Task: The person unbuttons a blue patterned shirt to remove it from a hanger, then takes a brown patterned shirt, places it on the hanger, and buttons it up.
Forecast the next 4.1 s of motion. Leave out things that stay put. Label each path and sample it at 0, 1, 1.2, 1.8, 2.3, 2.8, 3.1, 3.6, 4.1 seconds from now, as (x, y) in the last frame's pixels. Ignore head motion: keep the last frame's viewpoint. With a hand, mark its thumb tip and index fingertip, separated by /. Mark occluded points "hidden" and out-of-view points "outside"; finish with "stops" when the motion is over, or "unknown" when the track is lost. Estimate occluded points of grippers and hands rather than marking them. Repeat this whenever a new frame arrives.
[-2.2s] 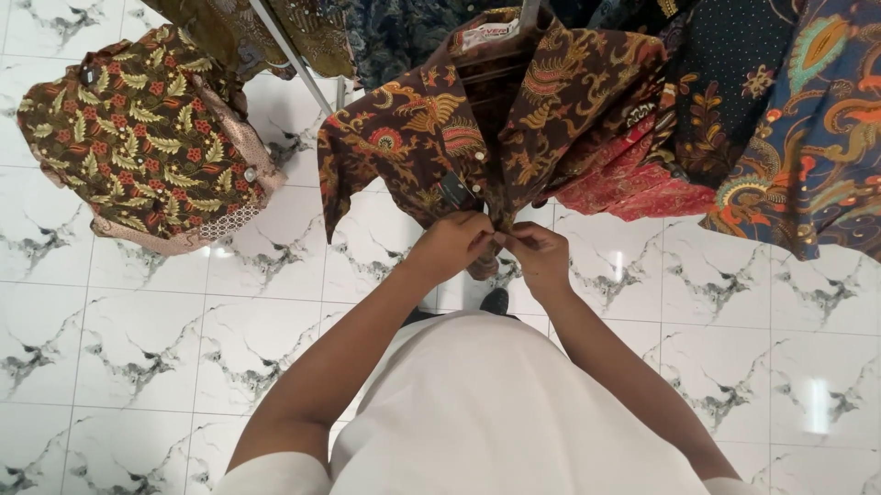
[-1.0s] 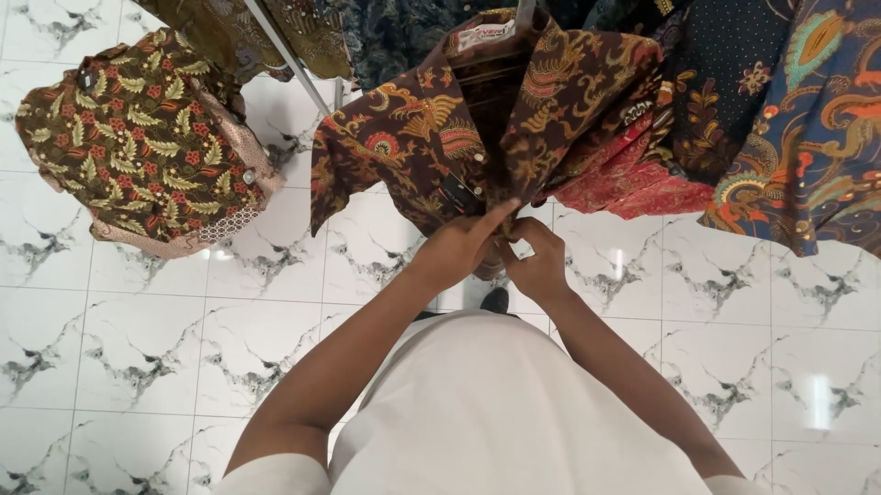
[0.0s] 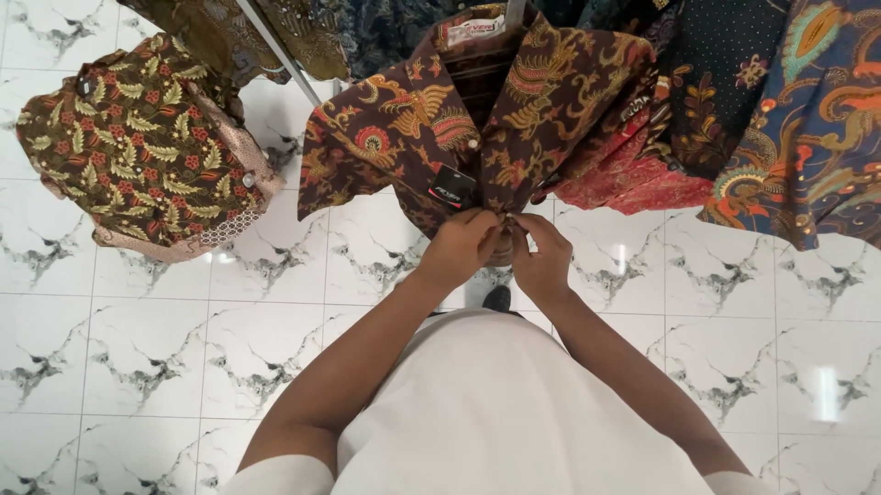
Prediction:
left hand: (500, 229)/(499, 226) (494, 240)/(496, 236) (495, 240)/(498, 233) (481, 238)/(483, 219) (453, 174)/(446, 149) (448, 168)/(446, 165) (459, 179)/(455, 179) (491, 183)/(490, 182) (494, 188)/(492, 185)
right hand: (518, 221)/(510, 214) (509, 226)/(501, 242) (509, 219)/(513, 218) (518, 196)/(518, 196) (505, 219)/(513, 218) (504, 222)/(512, 222) (510, 211)/(516, 209) (505, 193)/(508, 191) (503, 198)/(508, 197)

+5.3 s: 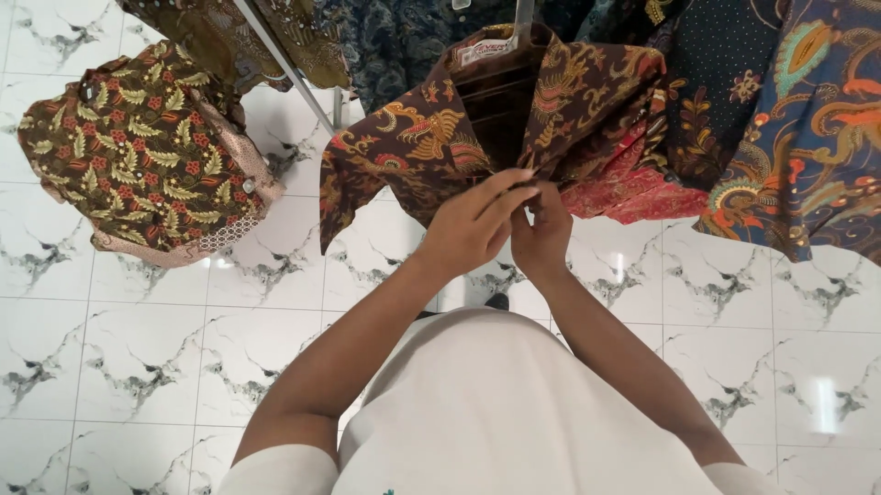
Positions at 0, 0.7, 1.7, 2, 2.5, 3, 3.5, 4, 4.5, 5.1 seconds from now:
brown patterned batik shirt: (493, 132) (498, 134) (486, 135) (483, 135) (484, 138) (497, 135) (501, 128) (494, 113) (499, 129) (511, 131)
left hand: (509, 207)/(539, 190) (510, 191)/(519, 186) (502, 199)/(502, 204) (498, 204)/(491, 211) (492, 205)/(490, 217) (472, 176)/(509, 162) (490, 178)/(483, 174) (487, 168)/(487, 168) (506, 146)/(497, 150) (518, 146)/(511, 153)
right hand: (515, 197)/(522, 195) (530, 200)/(530, 190) (514, 194)/(510, 209) (516, 196)/(508, 206) (505, 202)/(505, 207) (524, 197)/(519, 205) (502, 162)/(513, 167) (511, 124)/(516, 129) (523, 163)/(519, 165) (524, 164)/(526, 155)

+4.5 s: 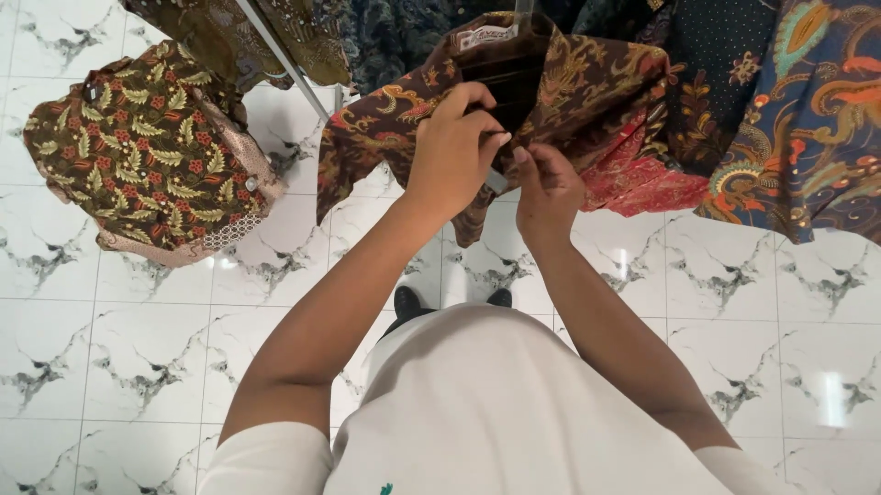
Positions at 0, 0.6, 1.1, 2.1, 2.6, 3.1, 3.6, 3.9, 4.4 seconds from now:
brown patterned batik shirt: (498, 115) (510, 117) (515, 116) (513, 116) (515, 112) stops
left hand: (506, 132)/(496, 137) (517, 131)/(511, 140) (521, 123)/(519, 135) (513, 145)/(514, 138) (517, 131)/(518, 134) (530, 126)/(535, 135) (531, 123)/(587, 94) (527, 137)/(543, 131) (537, 145)/(529, 132)
right hand: (523, 149)/(519, 151) (524, 150)/(526, 141) (518, 143)/(532, 136) (512, 155)/(528, 146) (533, 140)/(533, 134) (531, 141)/(550, 133) (544, 142)/(545, 139) (548, 138)/(551, 146) (552, 134)/(552, 149)

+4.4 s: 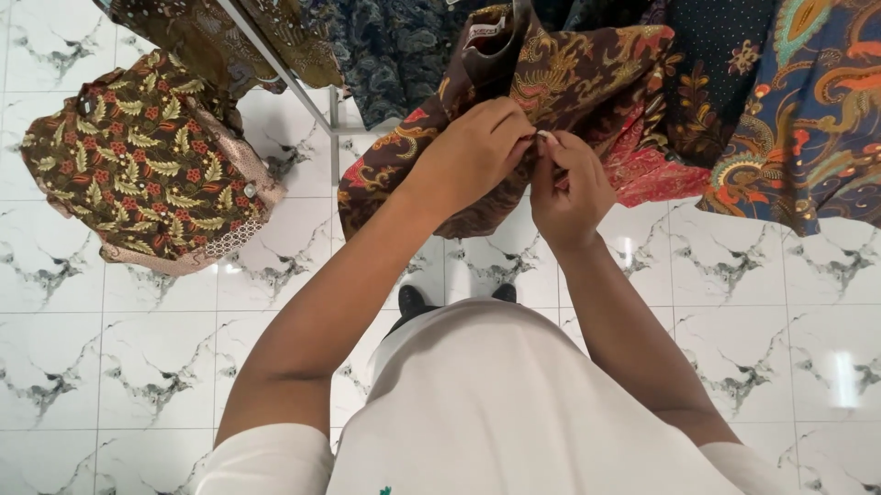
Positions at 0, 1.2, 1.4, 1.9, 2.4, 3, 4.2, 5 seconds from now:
brown patterned batik shirt: (509, 113) (488, 102) (482, 100) (467, 107) (465, 113) (462, 138) (447, 125) (453, 118)
left hand: (532, 149)/(523, 135) (497, 141)/(493, 135) (474, 121)/(486, 99) (412, 31)/(425, 7) (366, 93)/(336, 96) (258, 182)/(276, 172) (336, 279)/(346, 308) (333, 278)/(334, 296)
right hand: (545, 140)/(546, 154) (503, 151)/(501, 141) (496, 147)/(513, 132) (524, 51)/(529, 25) (576, 85)/(595, 84) (651, 177)/(645, 179) (385, 224)/(378, 266) (369, 232)/(375, 251)

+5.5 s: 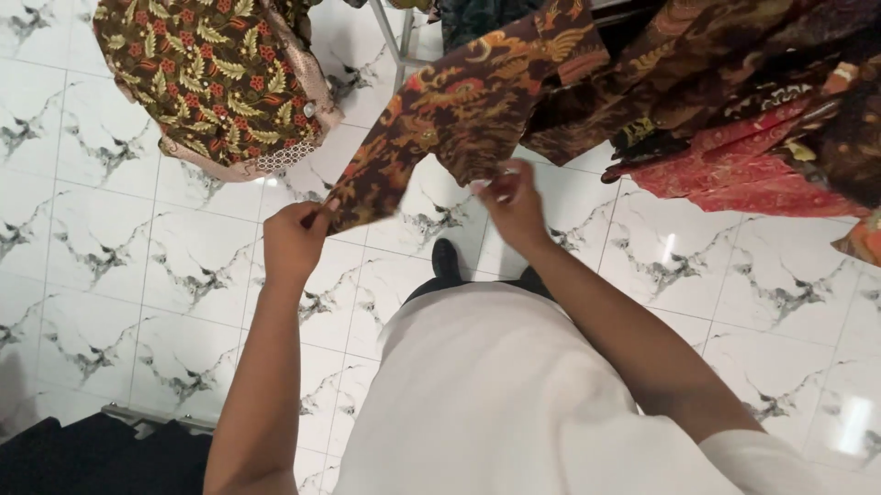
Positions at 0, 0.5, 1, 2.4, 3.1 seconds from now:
brown patterned batik shirt: (557, 85) (543, 88) (535, 87) (631, 97) (664, 143)
left hand: (331, 209)/(328, 216) (272, 157)/(272, 157) (276, 148)/(272, 149) (722, 272)/(715, 271) (854, 220)/(838, 225)
right hand: (478, 181)/(501, 178) outside (712, 148)/(721, 145) (741, 294)/(800, 291) (851, 292)/(803, 290)

